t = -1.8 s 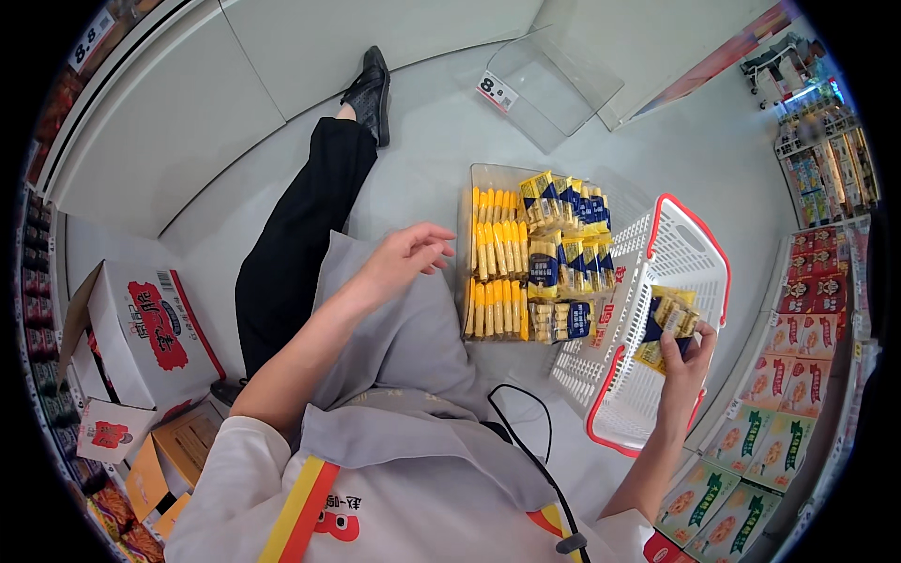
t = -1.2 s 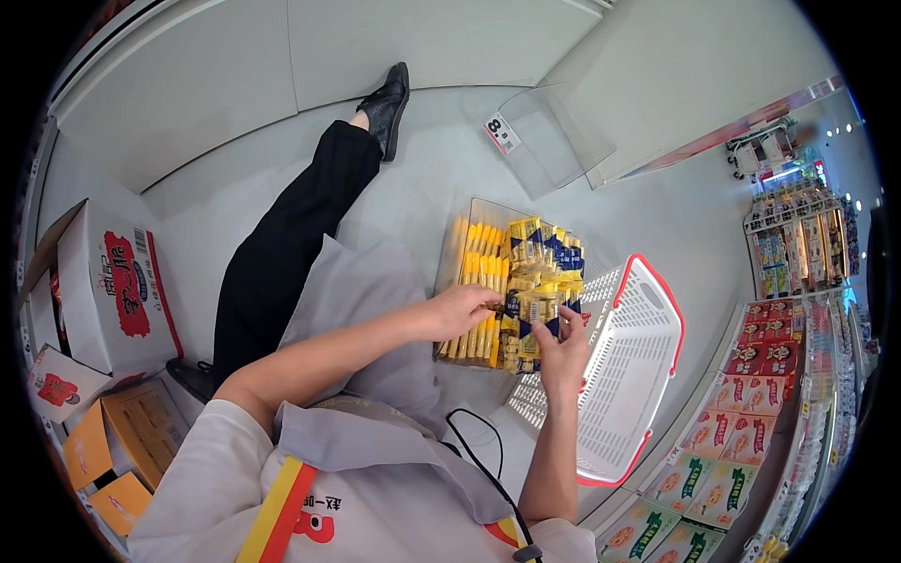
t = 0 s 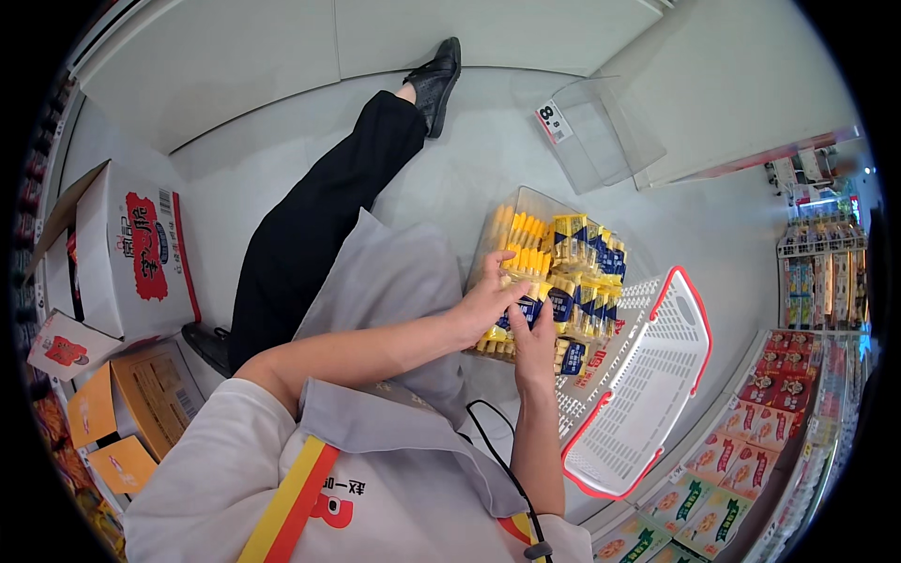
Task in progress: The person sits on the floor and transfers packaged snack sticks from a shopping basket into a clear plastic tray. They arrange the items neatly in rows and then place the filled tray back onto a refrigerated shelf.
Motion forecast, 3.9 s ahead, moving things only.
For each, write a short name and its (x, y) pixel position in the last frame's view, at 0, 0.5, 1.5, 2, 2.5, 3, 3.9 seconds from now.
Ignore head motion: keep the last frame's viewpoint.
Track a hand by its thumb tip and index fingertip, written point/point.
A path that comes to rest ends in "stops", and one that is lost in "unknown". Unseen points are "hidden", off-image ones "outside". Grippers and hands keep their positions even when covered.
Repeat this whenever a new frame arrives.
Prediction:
white shopping basket with red handles: (629, 380) (629, 380) (629, 380) (629, 380) (637, 369) (669, 308) (669, 308)
small bunch of yellow and blue snack packs: (521, 304) (535, 216) (528, 222) (553, 210) stops
left hand: (525, 279)/(512, 255) (477, 238)/(482, 223) (471, 237)/(479, 229) (477, 261)/(481, 240) (486, 269)/(487, 232) (490, 226)/(495, 199) (494, 232)/(497, 209)
right hand: (523, 303)/(527, 286) (538, 229)/(550, 206) (529, 233)/(539, 215) (600, 247)/(610, 222) (578, 409)/(603, 394) (541, 355)/(559, 335) (569, 366)/(573, 361)

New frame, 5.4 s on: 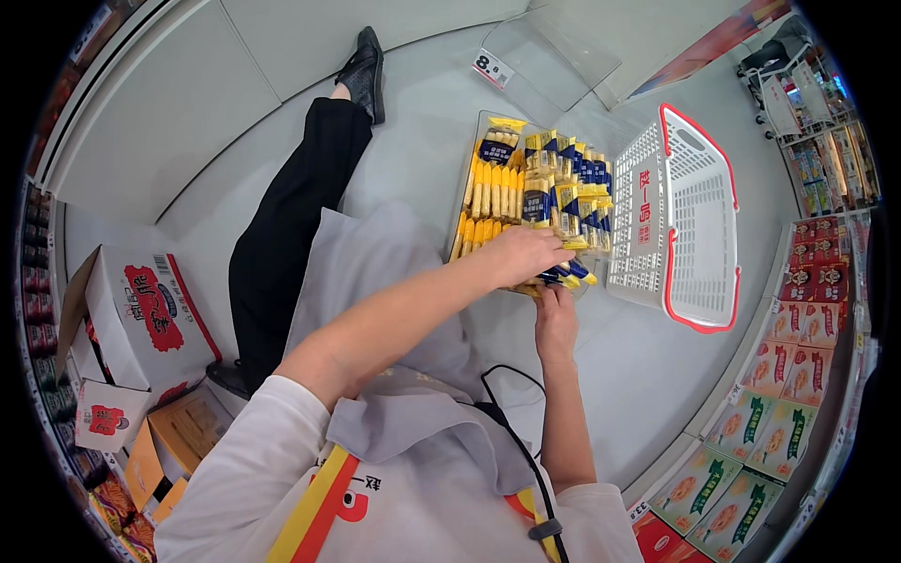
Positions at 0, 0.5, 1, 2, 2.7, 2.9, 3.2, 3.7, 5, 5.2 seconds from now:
yellow and blue snack stick pack: hidden hidden hidden (552, 288) (587, 302) (586, 319) (568, 309) (565, 293) hidden hidden
left hand: (544, 263)/(569, 253) (549, 262)/(567, 254) (543, 268)/(564, 258) (514, 297)/(515, 294) (526, 295)/(529, 292) (518, 299)/(523, 296) (518, 299)/(521, 294) (524, 298)/(525, 296) (499, 187)/(491, 175) (497, 193)/(499, 154)
right hand: (542, 300)/(543, 287) (568, 294)/(566, 293) (546, 296)/(553, 289) (560, 292)/(556, 282) (609, 308)/(615, 302) (604, 331)/(606, 322) (596, 317)/(591, 309) (586, 300)/(589, 290) (581, 264)/(582, 250) (559, 284)/(559, 266)

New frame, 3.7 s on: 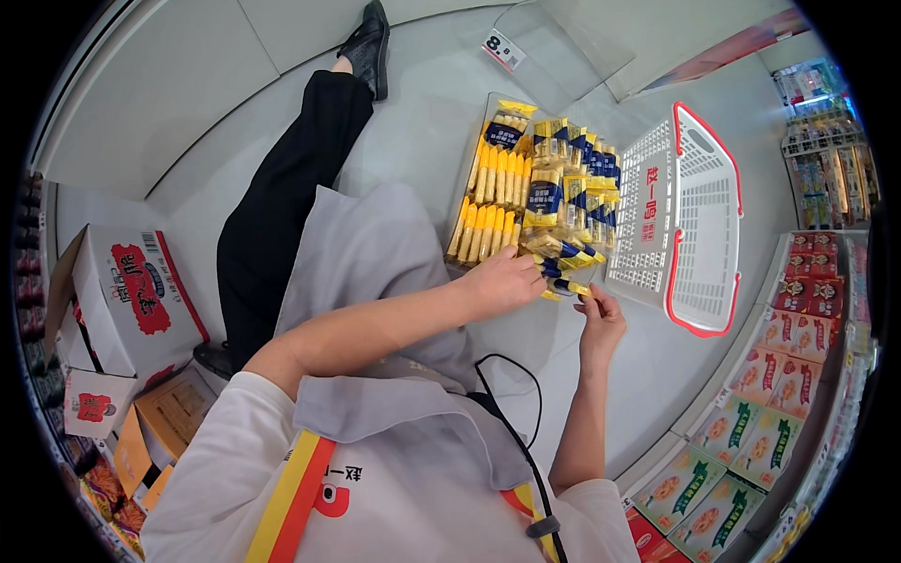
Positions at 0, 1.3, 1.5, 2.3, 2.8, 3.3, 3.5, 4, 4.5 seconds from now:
yellow and blue snack stick pack: hidden (512, 199) (508, 198) (493, 189) stops
yellow and blue snack stick pack: hidden hidden hidden (578, 257) (536, 247) (521, 240) (530, 241) (516, 230) (520, 232)
yellow and blue snack stick pack: hidden hidden hidden (595, 241) (561, 248) (586, 261) (582, 259) (562, 252) (569, 274)
left hand: (523, 290)/(525, 287) (505, 173)/(496, 160) (502, 179)/(506, 139) (555, 262)/(563, 228) (538, 259)/(529, 219) (518, 251)/(514, 225) (523, 267)/(521, 221) (518, 248)/(522, 203) (512, 236)/(510, 218)
right hand: (586, 294)/(589, 284) (584, 258)/(586, 244) (559, 277)/(560, 258) (591, 262)/(597, 241) (574, 251)/(565, 239) (608, 263)/(601, 248) (596, 262)/(591, 242) (572, 257)/(582, 235) (581, 295)/(600, 245)

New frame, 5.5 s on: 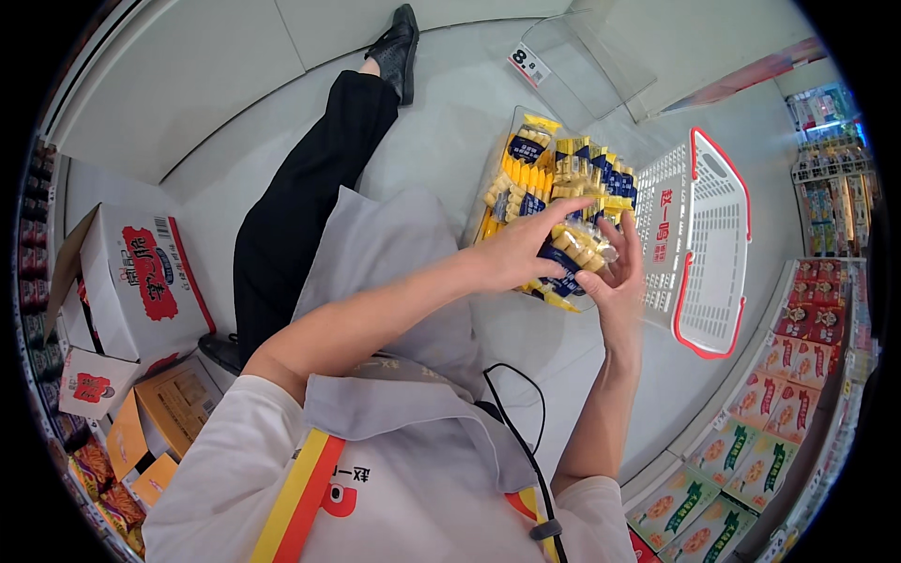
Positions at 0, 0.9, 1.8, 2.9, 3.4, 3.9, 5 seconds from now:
yellow and blue snack stick pack: (512, 198) (512, 198) (512, 198) (512, 198) (512, 198) (515, 208) (568, 276)
yellow and blue snack stick pack: (570, 253) (577, 279) (573, 283) hidden hidden hidden hidden
yellow and blue snack stick pack: (586, 248) (585, 278) (576, 297) hidden hidden hidden hidden
left hand: (562, 279)/(590, 208) (551, 278)/(571, 257) (548, 291)/(570, 274) (543, 307)/(562, 299) stops
right hand: (569, 270)/(618, 218) (594, 294)/(598, 276) (582, 309)/(584, 301) (585, 289)/(592, 283) (591, 311)/(585, 297) (538, 231)/(531, 186) (595, 304)/(589, 292)

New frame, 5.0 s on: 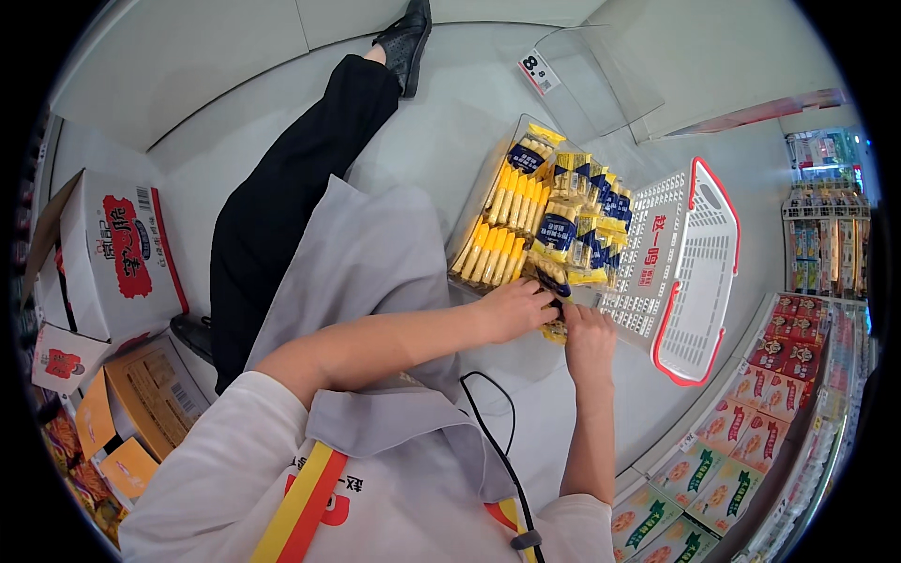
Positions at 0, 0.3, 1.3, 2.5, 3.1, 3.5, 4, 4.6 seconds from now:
yellow and blue snack stick pack: (556, 232) (556, 232) (556, 232) (556, 231) (575, 233) (555, 236) stops
left hand: (530, 320)/(550, 312) (523, 315)/(545, 306) (532, 297)/(546, 291) (515, 252)/(528, 244) (517, 248)/(533, 241) (518, 246)/(532, 238) (518, 273)/(524, 269) (528, 255)/(534, 254)
right hand: (577, 322)/(572, 309) (576, 301)/(580, 279) (589, 272)/(604, 262) (561, 243)/(579, 232) (581, 254)/(593, 246) (567, 302)/(567, 288) (545, 288)/(544, 286) (555, 287)/(554, 281)

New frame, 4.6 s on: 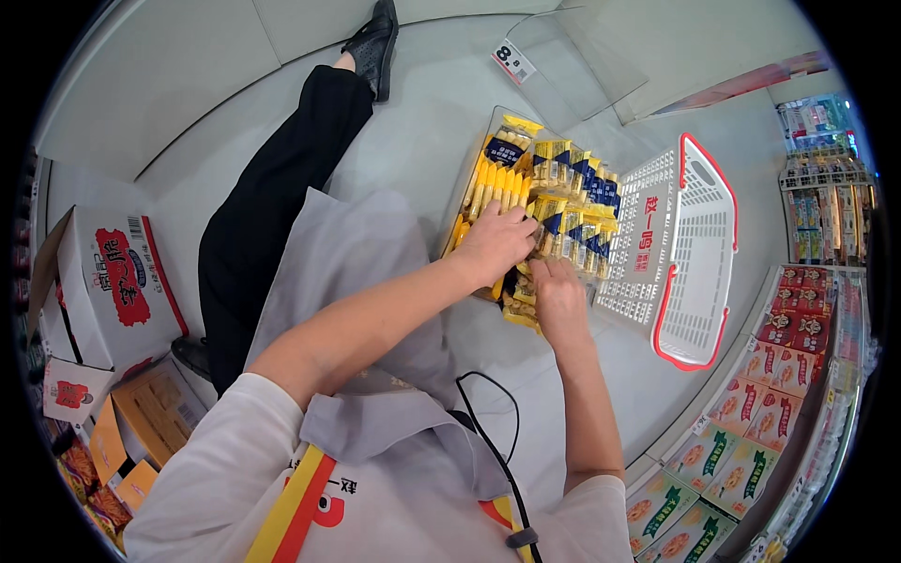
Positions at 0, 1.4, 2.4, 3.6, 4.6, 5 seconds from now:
row of yellow and blue snack packs: (581, 238) (563, 237) (556, 227) (552, 234) stops
left hand: (514, 249)/(521, 248) (546, 246)/(537, 200) (546, 238)/(536, 209) (551, 172)/(531, 157) (546, 178)/(532, 156) (538, 189)/(527, 160)
right hand: (545, 280)/(543, 275) (580, 256)/(592, 236) (560, 254)/(581, 218) (575, 195)/(588, 176) (611, 203)/(624, 203) (595, 202)/(613, 198)

